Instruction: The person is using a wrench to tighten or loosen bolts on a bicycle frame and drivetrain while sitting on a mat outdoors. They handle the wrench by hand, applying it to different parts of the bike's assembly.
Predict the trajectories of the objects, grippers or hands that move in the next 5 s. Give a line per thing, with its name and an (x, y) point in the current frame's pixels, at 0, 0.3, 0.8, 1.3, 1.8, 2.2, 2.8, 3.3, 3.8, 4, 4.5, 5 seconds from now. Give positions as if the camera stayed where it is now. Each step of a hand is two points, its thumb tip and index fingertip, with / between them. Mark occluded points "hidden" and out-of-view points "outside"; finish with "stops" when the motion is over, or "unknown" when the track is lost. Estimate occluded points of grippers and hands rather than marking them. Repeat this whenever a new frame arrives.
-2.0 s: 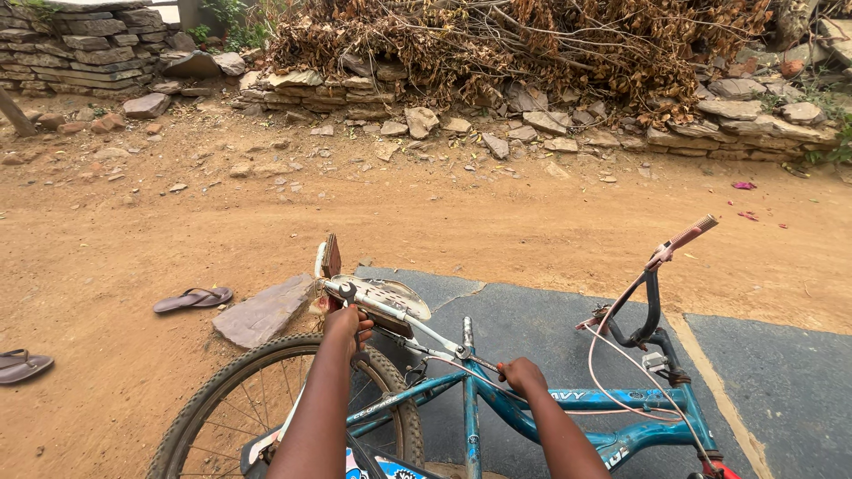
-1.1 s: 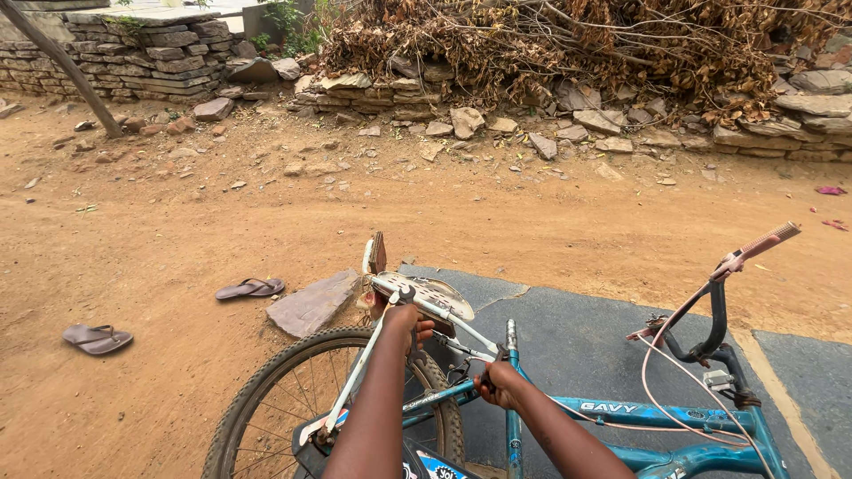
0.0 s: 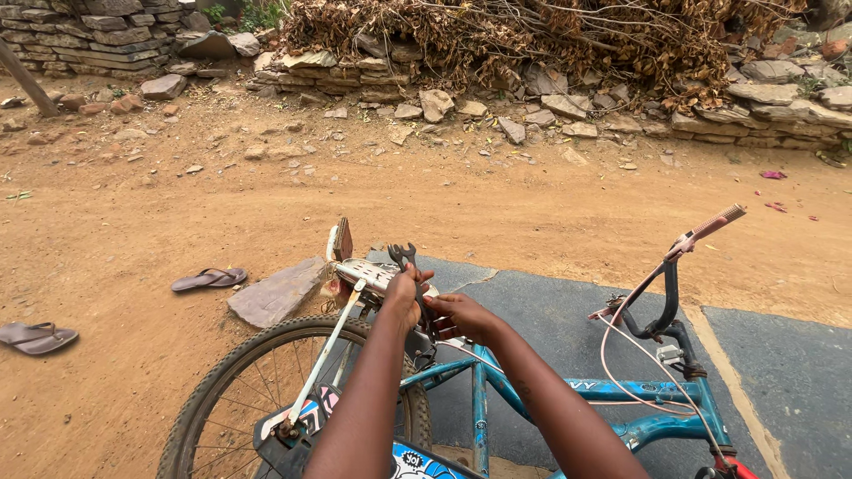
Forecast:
open-ended steel wrench: (422, 306) (454, 292) (498, 341) (489, 343) (474, 355) (414, 328) (423, 329) (487, 314) (491, 338) (487, 339) (477, 351) (459, 349)
bunch of dark open-ended wrenches: (407, 271) (412, 282) (374, 310) (382, 321) (365, 312) (371, 314) (370, 315) (379, 319) (376, 324) (375, 323) (371, 316) (384, 319)
left hand: (409, 263)/(426, 274) (413, 269)/(425, 278) (366, 307)/(371, 306) (373, 301)/(381, 303) (359, 300)/(363, 302) (364, 301)/(365, 304) (364, 298)/(370, 305) (376, 299)/(382, 305) (377, 300)/(384, 309) (377, 300)/(384, 310) (369, 298)/(374, 307) (385, 297)/(391, 307)
right hand: (427, 298)/(425, 311) (460, 303)/(450, 314) (516, 343)/(505, 346) (507, 348)/(499, 352) (473, 367)/(469, 376) (433, 339)/(423, 332) (442, 318)/(434, 323) (499, 324)/(494, 317) (513, 339)/(499, 337) (505, 344)/(495, 340) (484, 362)/(480, 373) (455, 350)/(442, 355)

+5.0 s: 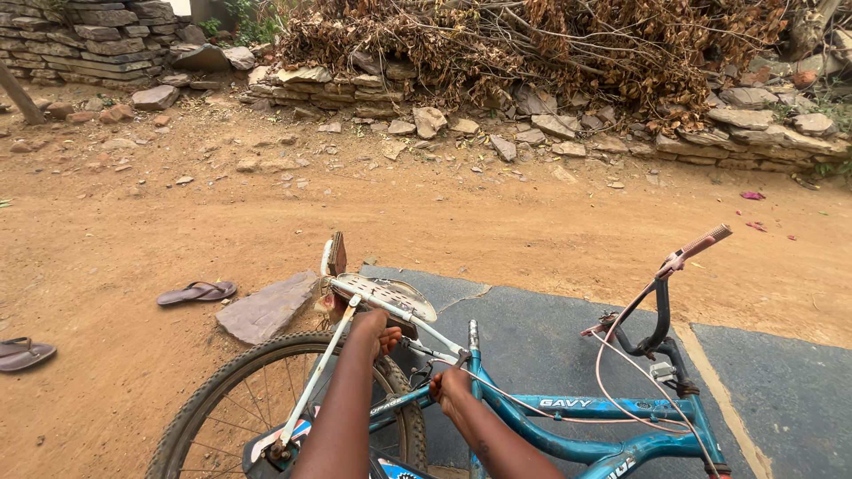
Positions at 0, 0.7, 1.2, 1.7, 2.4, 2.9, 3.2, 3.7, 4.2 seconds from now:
open-ended steel wrench: (457, 365) (437, 369) (429, 351) (483, 293) (440, 313) (446, 300) (461, 303) (457, 303) (451, 284)
bunch of dark open-ended wrenches: (382, 334) (368, 329) (385, 336) (384, 340) (421, 300) (433, 264) (434, 254) (429, 264) (434, 263)
left hand: (383, 312)/(389, 322) (372, 310)/(374, 318) (390, 315)/(393, 324) (383, 324)/(373, 322) (429, 288)/(434, 311) (432, 257)/(443, 272) (431, 246)/(446, 262) (432, 261)/(454, 261) (438, 247)/(451, 272)
right hand: (453, 366)/(440, 371) (437, 360)/(424, 367) (450, 343)/(449, 344) (486, 307)/(486, 296) (441, 309)/(443, 306) (455, 297)/(439, 311) (458, 284)/(456, 305) (452, 283)/(442, 294) (460, 278)/(448, 292)

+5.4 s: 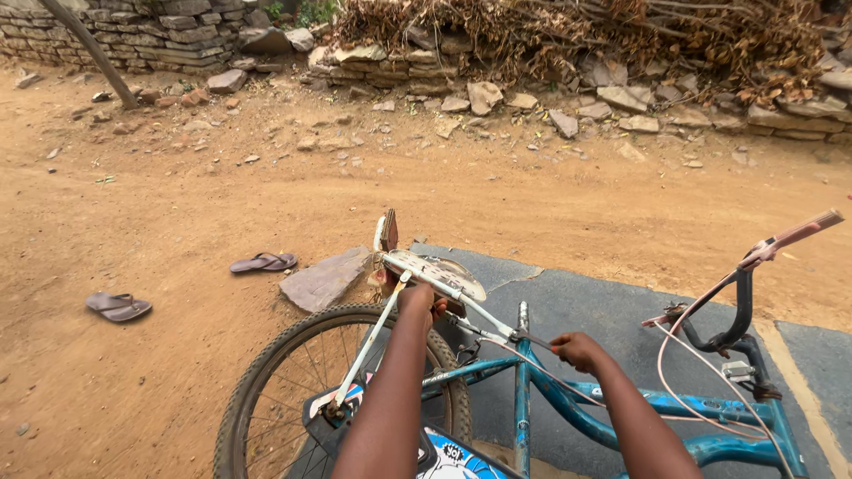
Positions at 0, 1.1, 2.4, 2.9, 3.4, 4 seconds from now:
bunch of dark open-ended wrenches: (434, 306) (416, 311) (406, 307) (402, 313) (403, 310) (413, 312)
left hand: (427, 290)/(434, 295) (410, 295)/(397, 284) (405, 287)/(407, 292) (399, 294)/(402, 301) (399, 292)/(404, 300) (412, 292)/(415, 303)
right hand: (551, 350)/(547, 346) (553, 365)/(548, 358) (557, 366)/(551, 356) (562, 365)/(553, 353) (552, 366)/(543, 352) (563, 363)/(544, 343)

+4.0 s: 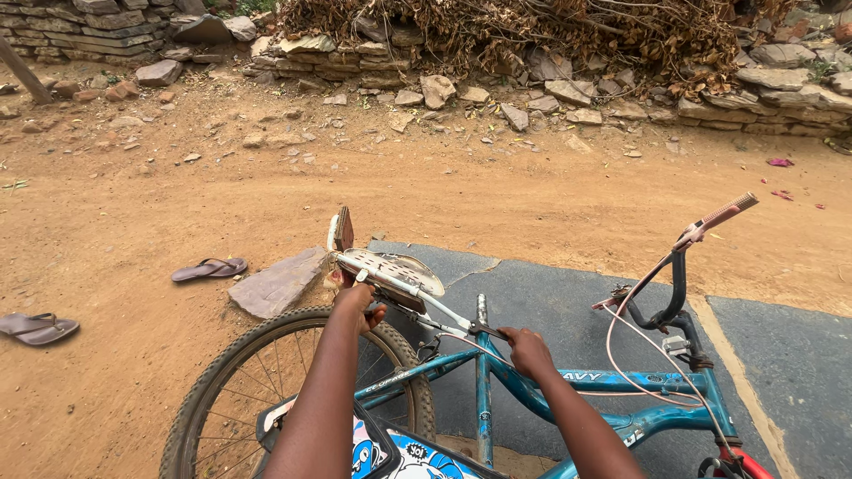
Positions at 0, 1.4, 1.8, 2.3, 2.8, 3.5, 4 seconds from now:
right hand: (519, 346)/(500, 329) (498, 344)/(495, 338) (484, 339)/(485, 354) (486, 342)/(489, 354) (492, 348)/(495, 350) (496, 345)/(495, 342) (495, 340)/(495, 336)

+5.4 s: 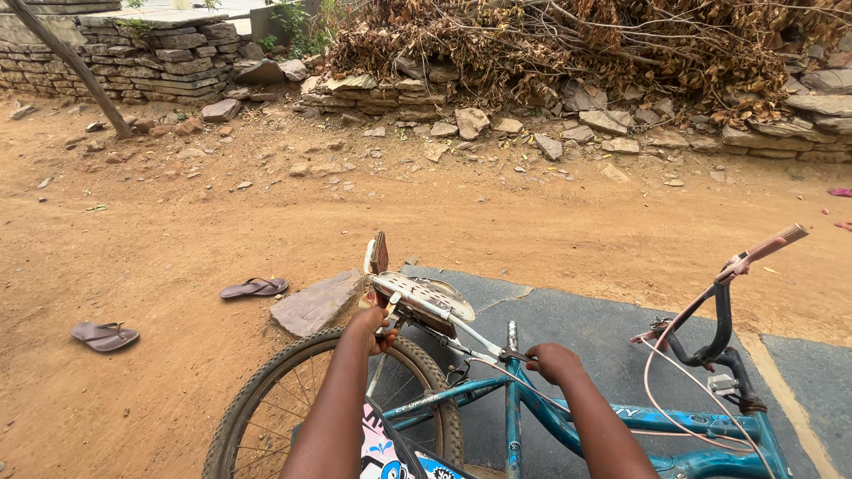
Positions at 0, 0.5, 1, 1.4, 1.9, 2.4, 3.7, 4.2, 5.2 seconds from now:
open-ended steel wrench: (523, 357) (525, 361) (512, 364) (517, 364) (509, 367) (509, 374) (493, 360) (508, 345) (467, 286)
bunch of dark open-ended wrenches: (383, 333) (392, 330) (385, 329) (380, 310) (376, 313) (370, 318) (368, 329) (386, 320) (455, 271)
left hand: (383, 312)/(388, 324) (390, 312)/(393, 321) (382, 305)/(387, 318) (356, 268)/(375, 289) (363, 273)/(376, 298) (362, 291)/(370, 304) (364, 311)/(370, 320) (381, 308)/(384, 318) (465, 258)/(470, 276)
right hand: (528, 367)/(529, 361) (534, 369)/(534, 367) (516, 365)/(519, 381) (524, 366)/(521, 383) (512, 366)/(502, 379) (514, 374)/(504, 383) (483, 351)/(473, 357) (502, 347)/(505, 365) (475, 276)/(465, 283)

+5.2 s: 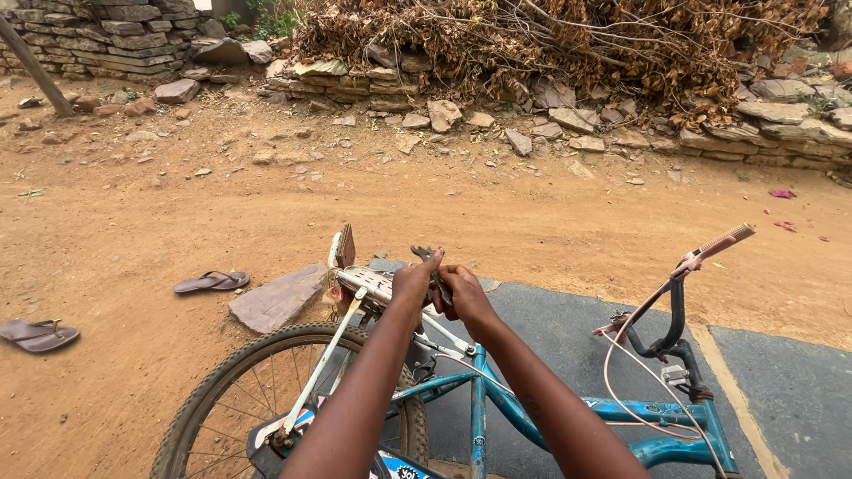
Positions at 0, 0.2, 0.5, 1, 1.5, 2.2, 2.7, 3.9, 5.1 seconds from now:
open-ended steel wrench: (438, 281) (427, 296) (437, 304) (486, 296) (502, 350) (499, 365) (487, 371) (443, 302) (489, 366)
bunch of dark open-ended wrenches: (426, 265) (422, 266) (439, 251) (356, 308) (341, 307) (320, 318) (328, 313) (421, 258) (338, 311)
left hand: (436, 252)/(441, 271) (415, 261)/(429, 272) (426, 256)/(448, 268) (354, 291)/(369, 301) (331, 282)/(358, 297) (315, 291)/(342, 305) (340, 298)/(345, 304) (415, 241)/(431, 260) (328, 284)/(350, 304)
right hand: (446, 270)/(436, 278) (441, 279)/(430, 284) (441, 281)/(432, 290) (500, 306)/(486, 314) (515, 356)/(522, 361) (507, 375)/(515, 387) (489, 383)/(497, 383) (449, 285)/(439, 300) (499, 375)/(499, 380)

